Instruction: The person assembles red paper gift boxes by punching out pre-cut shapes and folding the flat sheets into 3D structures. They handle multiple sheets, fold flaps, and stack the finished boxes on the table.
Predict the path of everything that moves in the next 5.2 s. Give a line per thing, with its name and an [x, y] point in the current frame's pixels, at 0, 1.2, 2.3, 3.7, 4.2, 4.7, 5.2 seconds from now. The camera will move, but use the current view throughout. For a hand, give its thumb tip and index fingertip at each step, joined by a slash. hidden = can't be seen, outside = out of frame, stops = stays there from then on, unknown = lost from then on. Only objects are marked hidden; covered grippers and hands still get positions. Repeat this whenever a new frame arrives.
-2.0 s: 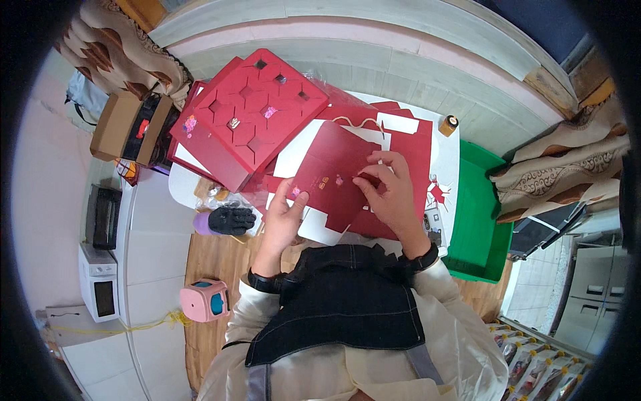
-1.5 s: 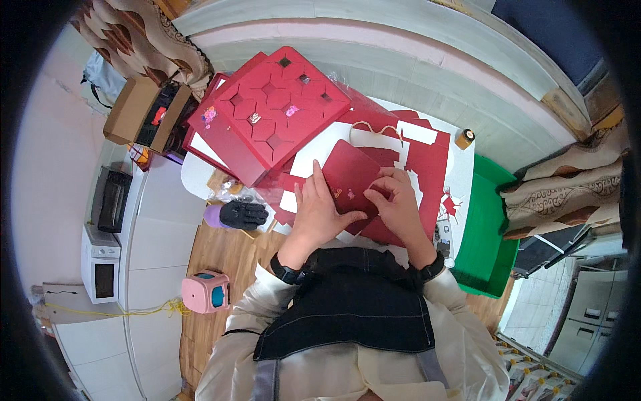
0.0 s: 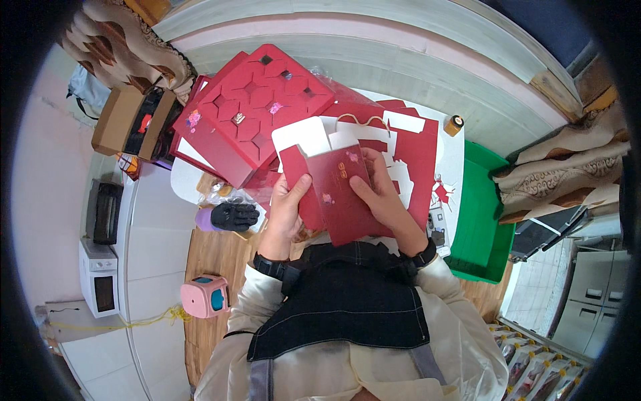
small red paper gift box: [334, 188] [339, 221] [343, 227] [350, 228] [363, 225] [366, 231] [367, 231]
left hand: [305, 177]/[306, 160] [317, 213]/[316, 168] [325, 180]/[337, 176] [334, 202]/[347, 200] [347, 202]/[350, 184] [354, 208]/[356, 207] [352, 217]/[358, 207]
right hand: [348, 181]/[354, 150] [350, 224]/[368, 160] [368, 174]/[359, 183] [362, 214]/[351, 187] [368, 193]/[361, 194] [371, 210]/[364, 202] [375, 216]/[365, 208]

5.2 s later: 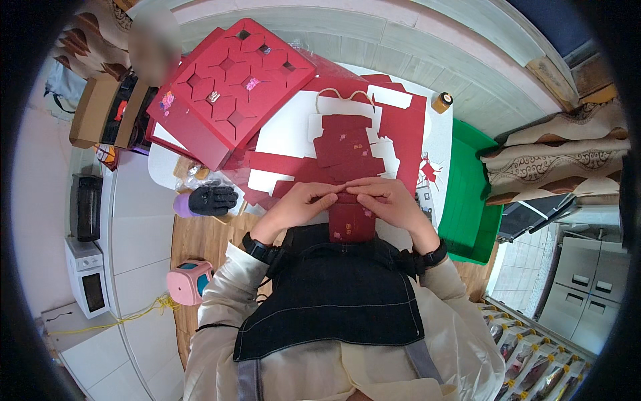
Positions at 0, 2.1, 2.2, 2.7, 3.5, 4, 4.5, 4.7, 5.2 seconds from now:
small red paper gift box: [352, 215] [240, 68] stops
small red paper gift box: [347, 147] [347, 147] [347, 147] [347, 147] [341, 146] [344, 145] [360, 140] [367, 141] [355, 166]
left hand: [335, 197]/[341, 187] [229, 84]/[228, 87] [233, 95]/[230, 93] [305, 167]/[309, 159] [336, 178]/[330, 161] [338, 178]/[311, 113] [362, 181]/[301, 110] [355, 168]/[312, 96] [334, 187]/[323, 126]
right hand: [359, 197]/[349, 188] [394, 198]/[391, 189] [382, 187]/[385, 171] [360, 173]/[380, 142] [360, 166]/[370, 164] [369, 153]/[372, 148] [366, 138]/[372, 136] [386, 130]/[398, 130] [402, 143]/[410, 111]

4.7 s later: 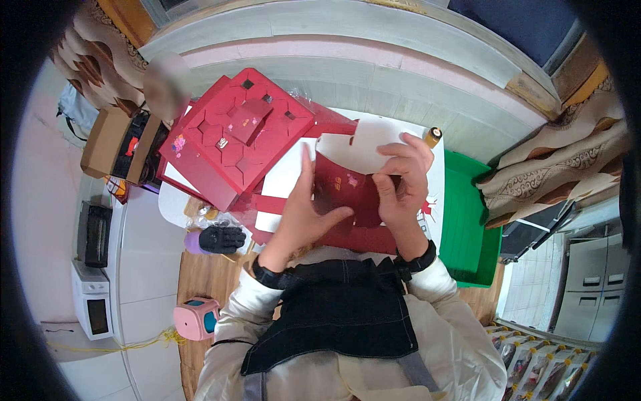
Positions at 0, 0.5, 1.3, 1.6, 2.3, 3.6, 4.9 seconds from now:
small red paper gift box: [352, 183] [343, 205] [330, 217] [326, 222] [309, 250] [326, 232] [328, 234]
left hand: [348, 207]/[308, 146] [331, 224]/[319, 171] [306, 185]/[307, 176] [302, 189]/[308, 177] [306, 207]/[314, 197] [308, 207]/[316, 198] [312, 218]/[307, 193]
right hand: [371, 172]/[381, 171] [384, 181]/[391, 153] [371, 177]/[357, 158] [364, 198]/[348, 169] [332, 278]/[319, 208] [330, 203]/[332, 213] [343, 218]/[343, 184]

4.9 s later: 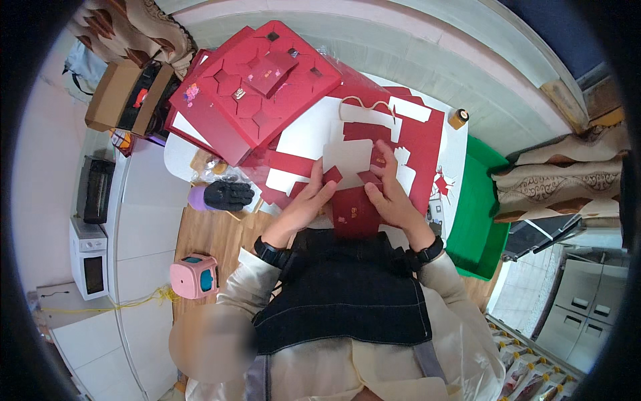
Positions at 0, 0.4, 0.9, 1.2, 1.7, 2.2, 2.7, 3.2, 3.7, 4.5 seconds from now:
small red paper gift box: [353, 200] [351, 201] [360, 204] [371, 198] [368, 208] [368, 216] [371, 222] [377, 228] [378, 230] [382, 221]
left hand: [333, 181]/[329, 154] [334, 168]/[336, 149] [344, 190]/[356, 174] [360, 176]/[359, 147] [359, 189]/[362, 152] [354, 183]/[361, 182] [366, 189]/[364, 191] [367, 201]/[371, 194] [373, 211]/[376, 198] [370, 213]/[381, 179]
right hand: [366, 186]/[370, 149] [366, 182]/[366, 153] [366, 191]/[361, 177] [379, 159]/[372, 158] [397, 163]/[380, 159] [381, 187]/[371, 182] [379, 193]/[374, 187] [388, 208]/[376, 193] [392, 215]/[380, 198] [394, 224]/[396, 176]

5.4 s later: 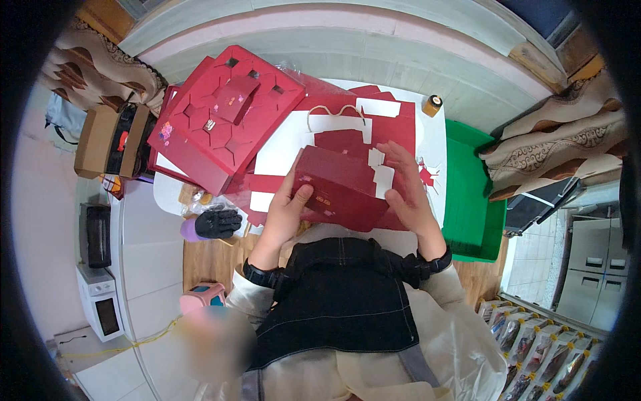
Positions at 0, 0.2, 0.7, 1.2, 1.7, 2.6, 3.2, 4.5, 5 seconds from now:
small red paper gift box: [339, 188] [327, 188] [311, 179] [287, 160] [200, 97] [219, 89] stops
small red paper gift box: [342, 146] [342, 146] [342, 146] [342, 146] [342, 146] [342, 146] [342, 157] [331, 202] [339, 202]
left hand: [311, 182]/[305, 157] [288, 180]/[305, 166] [289, 180]/[319, 179] [271, 166]/[295, 166] [174, 110]/[191, 117] [256, 176]/[260, 170] [304, 170]/[317, 172] [300, 176]/[306, 166] [341, 214]/[323, 168]
right hand: [378, 191]/[390, 145] [380, 205]/[383, 157] [329, 213]/[325, 192] [337, 197]/[330, 188] [406, 206]/[402, 198] [355, 203]/[352, 165] [367, 185]/[361, 166] [364, 198]/[355, 167] [359, 214]/[349, 192]

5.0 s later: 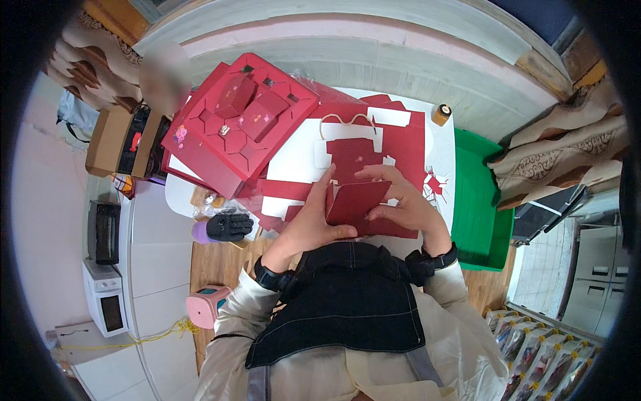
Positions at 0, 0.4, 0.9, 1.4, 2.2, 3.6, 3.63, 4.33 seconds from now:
small red paper gift box: [354, 205] [342, 194] [338, 199] [343, 204] [345, 215] [354, 222] [354, 223] [363, 225]
left hand: [352, 220]/[336, 175] [337, 196]/[317, 164] [318, 183]/[330, 174] [326, 203]/[327, 179] [338, 206]/[332, 178] [345, 209]/[350, 208] [345, 210]/[350, 209] [347, 209]/[357, 213]
right hand: [370, 220]/[361, 199] [357, 197]/[369, 158] [356, 203]/[353, 183] [358, 206]/[353, 181] [355, 196]/[358, 182] [357, 200]/[356, 202] [358, 203]/[357, 205] [366, 211]/[362, 214]

